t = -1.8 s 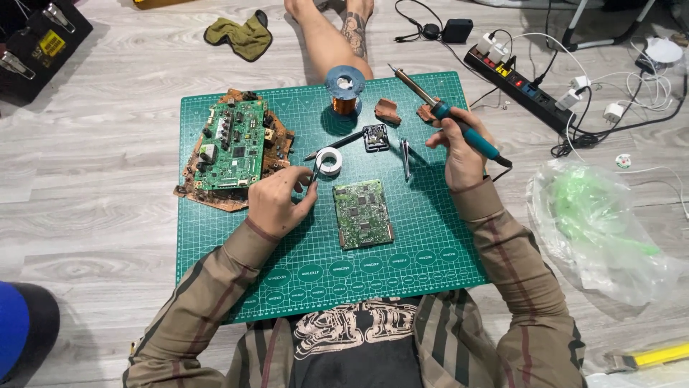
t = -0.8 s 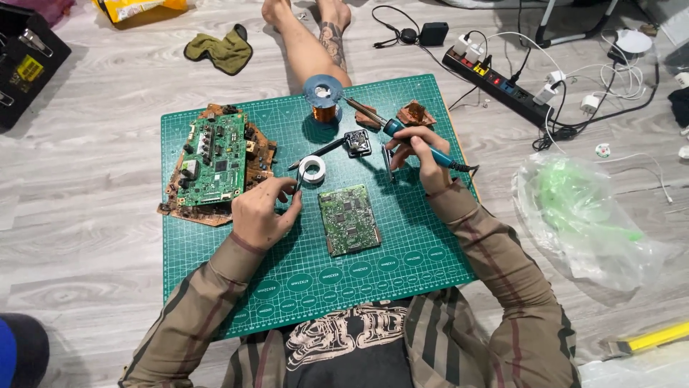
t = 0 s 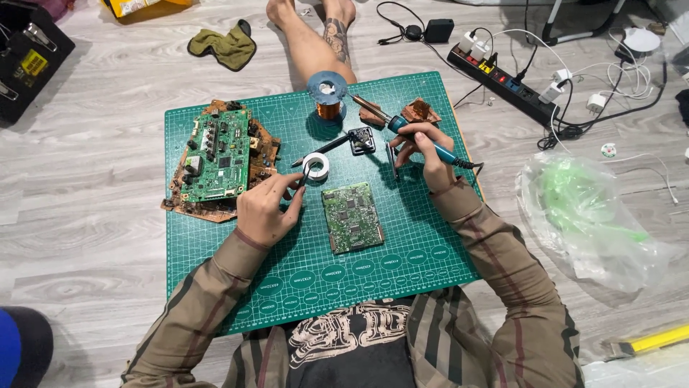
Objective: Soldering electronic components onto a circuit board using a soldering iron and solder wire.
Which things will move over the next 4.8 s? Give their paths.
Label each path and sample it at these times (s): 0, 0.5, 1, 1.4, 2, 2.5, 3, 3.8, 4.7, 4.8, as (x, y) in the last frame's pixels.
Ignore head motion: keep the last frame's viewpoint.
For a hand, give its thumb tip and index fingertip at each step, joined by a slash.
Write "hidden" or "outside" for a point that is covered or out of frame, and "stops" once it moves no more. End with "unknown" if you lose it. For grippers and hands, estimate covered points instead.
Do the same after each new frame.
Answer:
teal-handled soldering iron: (404, 127) (406, 127) (404, 129) (407, 127) (457, 119) (474, 126) (468, 125) (473, 125) (436, 113) (435, 112)
left hand: (300, 184)/(301, 174) (300, 185)/(302, 175) (300, 184)/(300, 172) (301, 184)/(300, 173) (304, 183)/(303, 173) (304, 184)/(302, 174) (305, 185)/(303, 175) (303, 185)/(302, 178) (297, 188)/(294, 196) (298, 188)/(295, 195)
right hand: (420, 133)/(400, 132) (422, 133)/(401, 132) (419, 133)/(400, 132) (422, 132)/(402, 131) (461, 117)/(456, 112) (480, 108)/(473, 110) (473, 108)/(466, 111) (479, 110)/(471, 107) (429, 123)/(422, 119) (427, 125)/(420, 119)

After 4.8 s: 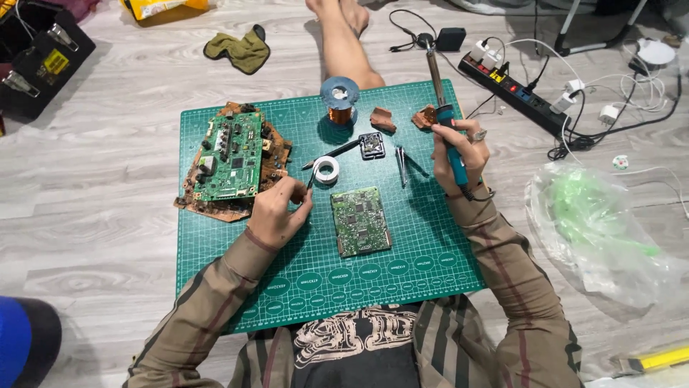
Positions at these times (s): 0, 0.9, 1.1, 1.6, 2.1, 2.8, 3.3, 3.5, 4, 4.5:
teal-handled soldering iron: (446, 119) (444, 121) (444, 120) (442, 122) (441, 123) (442, 124) (444, 122) (441, 123) (443, 123) (442, 132)
black curved tweezers: (310, 182) (307, 181) (308, 183) (310, 184) (310, 182) (311, 183) (307, 186) (300, 176) (294, 181) (298, 190)
left hand: (308, 189)/(305, 197) (305, 188)/(305, 189) (305, 188)/(302, 187) (309, 190)/(300, 182) (309, 190)/(299, 176) (309, 187)/(305, 173) (307, 186)/(308, 171) (302, 180)/(303, 163) (300, 178)/(302, 170) (308, 182)/(308, 180)

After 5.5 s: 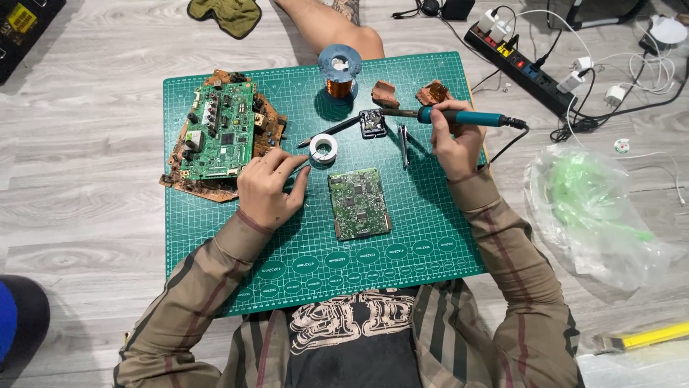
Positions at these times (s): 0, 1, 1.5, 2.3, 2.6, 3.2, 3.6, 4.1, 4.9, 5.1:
teal-handled soldering iron: (437, 115) (443, 116) (446, 114) (465, 107) (464, 108) (459, 104) (458, 97) (476, 103) (515, 106) (510, 108)
right hand: (435, 111)/(433, 109) (445, 107)/(441, 107) (450, 105)/(446, 105) (480, 104)/(467, 102) (481, 103)/(466, 101) (468, 102)/(463, 99) (462, 104)/(454, 97) (486, 97)/(489, 94) (534, 92)/(532, 89) (524, 91)/(523, 89)

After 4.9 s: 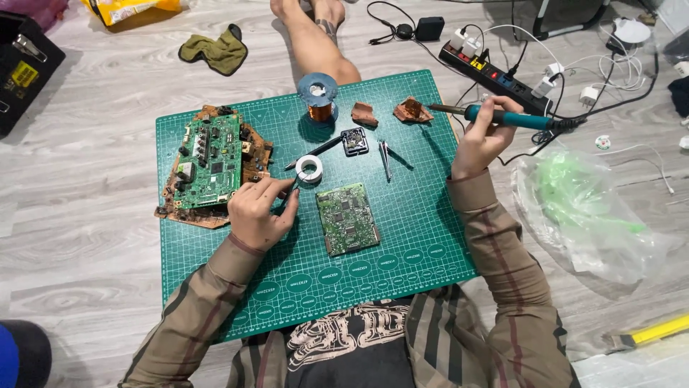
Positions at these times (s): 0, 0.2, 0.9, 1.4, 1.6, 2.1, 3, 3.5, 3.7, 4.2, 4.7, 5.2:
teal-handled soldering iron: (483, 114) (478, 116) (472, 115) (472, 118) (469, 118) (469, 118) (467, 116) (466, 117) (465, 116) (467, 116) (470, 118) (445, 112)
right hand: (498, 99)/(497, 97) (489, 100)/(488, 98) (476, 100)/(477, 98) (474, 103)/(475, 101) (472, 102)/(473, 101) (471, 103)/(473, 101) (472, 101)/(472, 102) (468, 101)/(468, 101) (467, 101)/(467, 101) (469, 100)/(469, 100) (474, 102)/(473, 101) (454, 109)/(452, 99)

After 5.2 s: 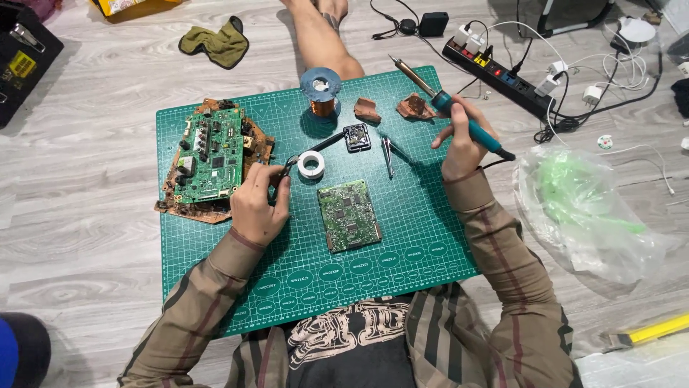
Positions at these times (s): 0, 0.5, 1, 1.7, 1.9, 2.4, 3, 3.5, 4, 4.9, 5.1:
teal-handled soldering iron: (449, 107) (435, 114) (428, 108) (435, 95) (435, 100) (425, 120) (387, 159) stops
left hand: (285, 175)/(285, 170) (278, 176)/(281, 171) (276, 176)/(278, 173) (279, 177)/(281, 173) (279, 177)/(280, 172) (274, 174)/(275, 170) stops
right hand: (458, 103)/(456, 93) (453, 109)/(440, 100) (450, 106)/(435, 98) (457, 103)/(451, 101) (453, 105)/(448, 100) (431, 117)/(439, 114) (391, 156)/(395, 152) (389, 158)/(393, 152) (389, 156)/(393, 151) stops

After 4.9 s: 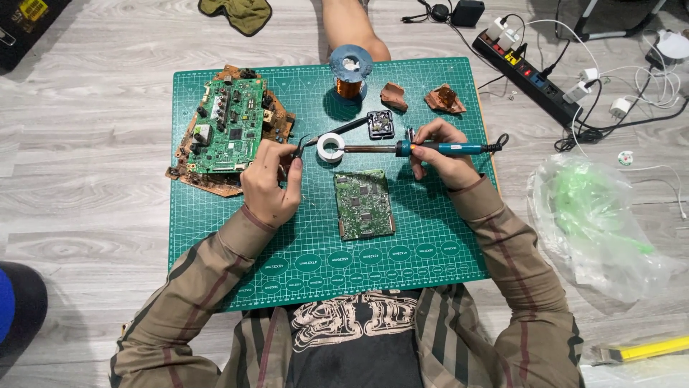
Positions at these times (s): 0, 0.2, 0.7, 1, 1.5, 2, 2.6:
teal-handled soldering iron: (413, 149) (415, 148) (446, 131) (447, 134) (417, 147) stops
right hand: (417, 147)/(420, 142) (420, 144)/(423, 140) (461, 113)/(455, 121) (462, 114)/(455, 120) (423, 140)/(423, 137) stops

